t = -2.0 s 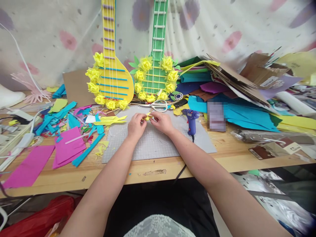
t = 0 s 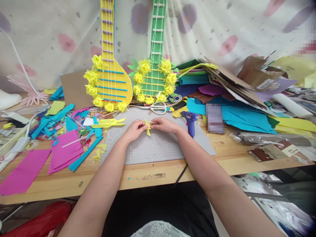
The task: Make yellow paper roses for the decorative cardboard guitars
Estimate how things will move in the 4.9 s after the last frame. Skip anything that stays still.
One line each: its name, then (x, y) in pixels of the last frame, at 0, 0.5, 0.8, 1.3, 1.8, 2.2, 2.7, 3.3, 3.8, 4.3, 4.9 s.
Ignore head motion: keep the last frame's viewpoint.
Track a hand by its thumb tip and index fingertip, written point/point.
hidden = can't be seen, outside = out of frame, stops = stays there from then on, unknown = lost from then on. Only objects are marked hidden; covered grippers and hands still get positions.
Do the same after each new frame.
left hand: (148, 126)/(145, 130) (148, 126)/(146, 127) (147, 124)/(145, 125) (146, 125)/(145, 125) (146, 124)/(144, 125) (146, 123)/(146, 122) (144, 123)/(145, 122) (143, 122)/(143, 120) (143, 122)/(144, 118) (144, 122)/(145, 121) (145, 125)/(145, 122)
right hand: (150, 127)/(151, 128) (154, 117)/(153, 120) (150, 121)/(151, 122) (149, 119)/(151, 123) (147, 120)/(153, 125) (148, 121)/(152, 126) (149, 121)/(147, 118) (148, 121)/(148, 121) (148, 121)/(148, 122) stops

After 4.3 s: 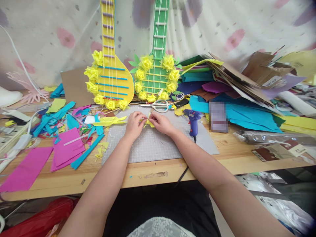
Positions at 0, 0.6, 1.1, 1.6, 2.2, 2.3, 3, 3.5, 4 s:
yellow paper flower on a thin stick: (148, 122) (148, 122) (148, 123) (148, 121) (148, 115) (149, 112) (137, 114) (146, 117) (149, 115)
left hand: (145, 120)/(147, 119) (147, 123)/(147, 121) (146, 121)/(146, 122) (147, 121)/(146, 120) (142, 114)/(142, 116) (145, 114)/(146, 118) (139, 115)/(140, 114) (146, 116)/(146, 115) (151, 115)/(149, 114)
right hand: (150, 120)/(149, 121) (150, 122)/(150, 122) (150, 122)/(149, 122) (149, 121)/(149, 121) (150, 116)/(151, 117) (150, 115)/(151, 116) (155, 111)/(152, 112) (149, 117)/(152, 116) (153, 115)/(154, 113)

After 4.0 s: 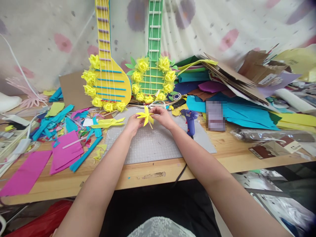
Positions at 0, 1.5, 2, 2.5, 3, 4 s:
yellow paper flower on a thin stick: (147, 116) (149, 115) (146, 111) (141, 109) stops
left hand: (148, 116)/(146, 115) (147, 113)/(146, 115) (143, 111)/(141, 112) (138, 111)/(138, 112) (138, 111)/(138, 111) (140, 112)/(139, 112)
right hand: (150, 116)/(151, 114) (150, 117)/(151, 109) (149, 116)/(151, 109) (144, 116)/(150, 118) (143, 119)/(145, 115) (144, 115)/(150, 121)

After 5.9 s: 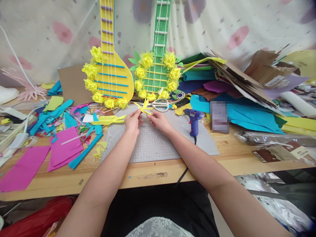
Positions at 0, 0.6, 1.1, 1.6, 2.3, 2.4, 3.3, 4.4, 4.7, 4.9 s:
yellow paper flower on a thin stick: (143, 109) (143, 109) (143, 110) (143, 111) (148, 115) (149, 116) (142, 111) (146, 111) stops
left hand: (141, 109)/(140, 110) (141, 108)/(140, 110) (140, 109)/(139, 110) (138, 111)/(140, 112) (149, 114)/(151, 112) (149, 113)/(149, 112) (139, 107)/(137, 112) (145, 111)/(141, 111) (145, 115)/(140, 110) (143, 114)/(140, 111)
right hand: (145, 115)/(150, 119) (145, 116)/(148, 121) (144, 117)/(149, 121) (145, 120)/(149, 122) (152, 115)/(151, 113) (153, 114)/(152, 114) (147, 121)/(146, 121) (147, 119)/(150, 122) stops

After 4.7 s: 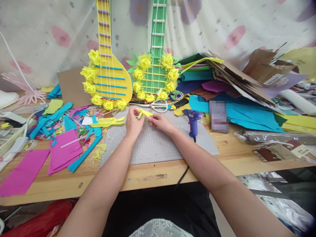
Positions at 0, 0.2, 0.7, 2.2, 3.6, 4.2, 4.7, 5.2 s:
left hand: (144, 116)/(139, 112) (142, 115)/(138, 113) (139, 117)/(137, 114) (138, 117)/(139, 110) (147, 117)/(142, 114) (146, 119)/(143, 114) (146, 117)/(143, 112) (147, 117)/(145, 118)
right hand: (148, 118)/(150, 122) (147, 119)/(150, 123) (147, 120)/(150, 122) (150, 120)/(151, 116) stops

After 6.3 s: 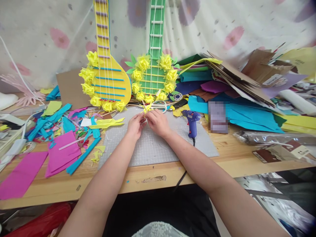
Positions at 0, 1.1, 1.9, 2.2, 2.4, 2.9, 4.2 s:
yellow paper flower on a thin stick: (147, 109) (152, 110) (153, 112) (146, 109) (146, 108) (149, 113) (154, 108)
left hand: (144, 113)/(144, 114) (147, 116)/(150, 116) (146, 115)/(148, 116) (141, 113)/(142, 112) (141, 114)/(142, 112) (141, 114)/(142, 112) (152, 118)/(156, 118)
right hand: (148, 118)/(145, 119) (151, 117)/(154, 111) (151, 115)/(155, 112) (159, 109)/(159, 108) (148, 117)/(149, 115) (150, 116)/(150, 117) (156, 113)/(160, 107)

